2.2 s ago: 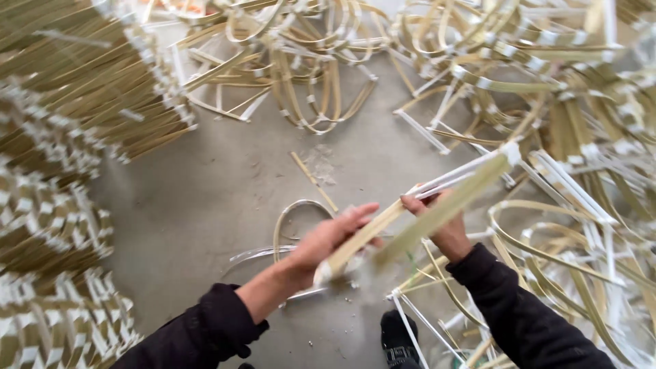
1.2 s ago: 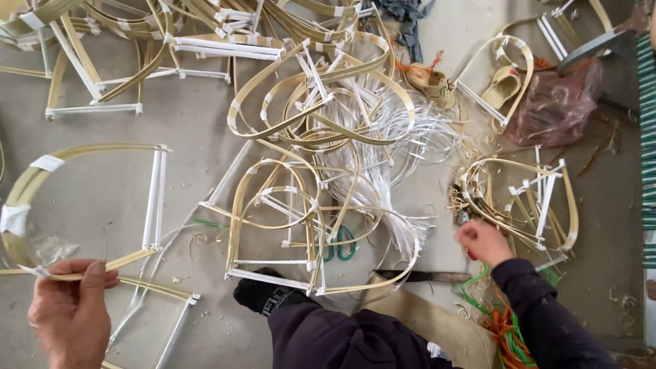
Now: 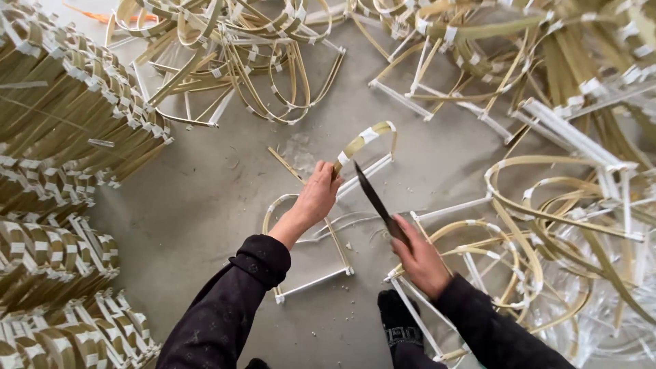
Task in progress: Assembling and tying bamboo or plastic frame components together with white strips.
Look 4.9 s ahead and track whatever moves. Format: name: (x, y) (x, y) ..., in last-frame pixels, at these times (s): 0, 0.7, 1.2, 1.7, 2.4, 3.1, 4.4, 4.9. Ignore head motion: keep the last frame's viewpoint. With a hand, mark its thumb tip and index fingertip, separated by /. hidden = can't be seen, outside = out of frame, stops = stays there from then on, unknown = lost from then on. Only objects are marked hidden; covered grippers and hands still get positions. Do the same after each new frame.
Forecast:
arched bamboo frame with white crossbars: (364, 156) (369, 151) (365, 148) (363, 150) (309, 134) (337, 254) outside outside
dark-bladed knife: (380, 206) (360, 204) (347, 168) (346, 192) (405, 238) outside stops
white binding strip: hidden hidden hidden hidden hidden hidden (349, 335) outside
left hand: (341, 179)/(333, 174) (343, 177)/(338, 170) (341, 175)/(334, 168) (339, 177)/(333, 170) (275, 167)/(265, 151) (283, 258)/(254, 242) outside outside
right hand: (395, 243)/(396, 216) (359, 213)/(360, 189) (357, 211)/(355, 188) (355, 218)/(351, 193) (412, 277)/(419, 248) (371, 304)/(371, 296) (384, 329)/(381, 330) outside

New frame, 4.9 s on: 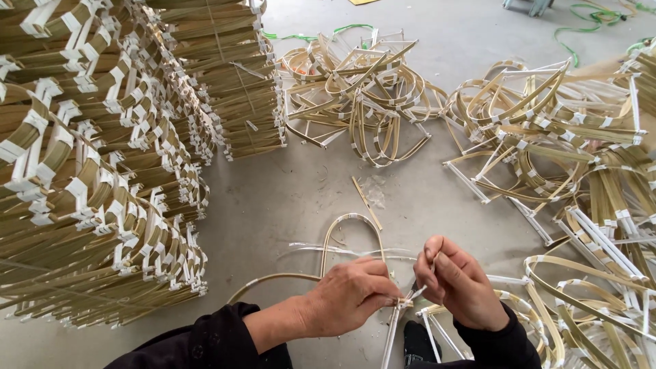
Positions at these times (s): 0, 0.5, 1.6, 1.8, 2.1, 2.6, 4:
white binding strip: (418, 292) (418, 290) (413, 266) (404, 264) (394, 259) (403, 255) (395, 259)
left hand: (390, 302)/(399, 299) (386, 295)/(396, 291) (389, 316)/(397, 311) (391, 315)/(399, 312) (405, 334)/(396, 330) (378, 299)/(384, 297) (383, 299)/(387, 296)
right hand: (441, 254)/(431, 258) (438, 265)/(430, 272) (429, 213)/(417, 218) (412, 211)/(403, 218) (397, 203)/(390, 211) (417, 201)/(408, 210) (398, 210)/(392, 219)

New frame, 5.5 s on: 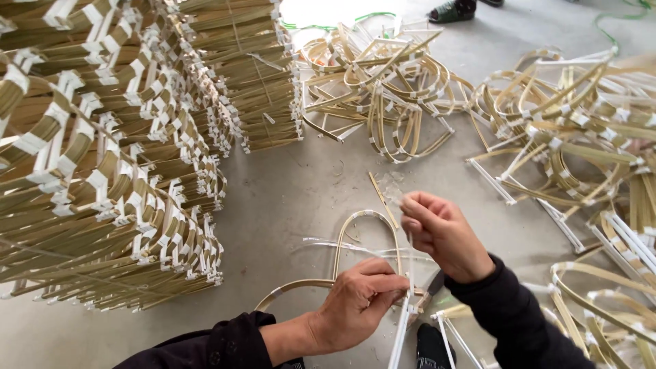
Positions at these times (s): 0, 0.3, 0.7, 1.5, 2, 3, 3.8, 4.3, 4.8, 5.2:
arched bamboo frame with white crossbars: (333, 321) (330, 317) (330, 323) (332, 324) (323, 313) (332, 261) (343, 270) stops
white binding strip: (411, 261) (408, 274) (415, 299) (419, 275) (413, 258) (402, 225) (405, 241) (411, 252) (417, 257) (417, 242)
left hand: (398, 292)/(408, 288) (387, 275)/(399, 272) (390, 275)/(403, 272) (397, 289)/(411, 284) (380, 254)/(392, 251) (382, 216)/(398, 215) (389, 231)/(403, 224) (397, 237)/(408, 231) (393, 239)/(406, 233) (391, 236)/(401, 231)
right hand: (411, 204)/(407, 214) (424, 261)/(418, 269) (433, 314)/(429, 313) (428, 233)/(422, 242) (450, 288)/(441, 286) (411, 230)/(402, 234) (411, 241)/(404, 235) (415, 247)/(407, 244) (420, 251)/(412, 244) (441, 260)/(430, 255)

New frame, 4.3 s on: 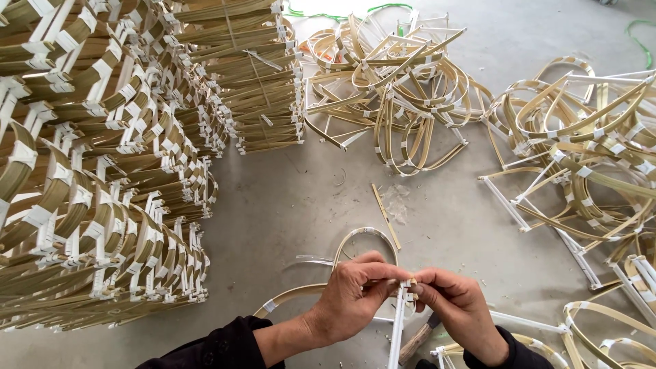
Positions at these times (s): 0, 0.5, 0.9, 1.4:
right hand: (417, 289)/(407, 284) (421, 292)/(413, 284) (447, 314)/(434, 305) (433, 295)/(426, 281)

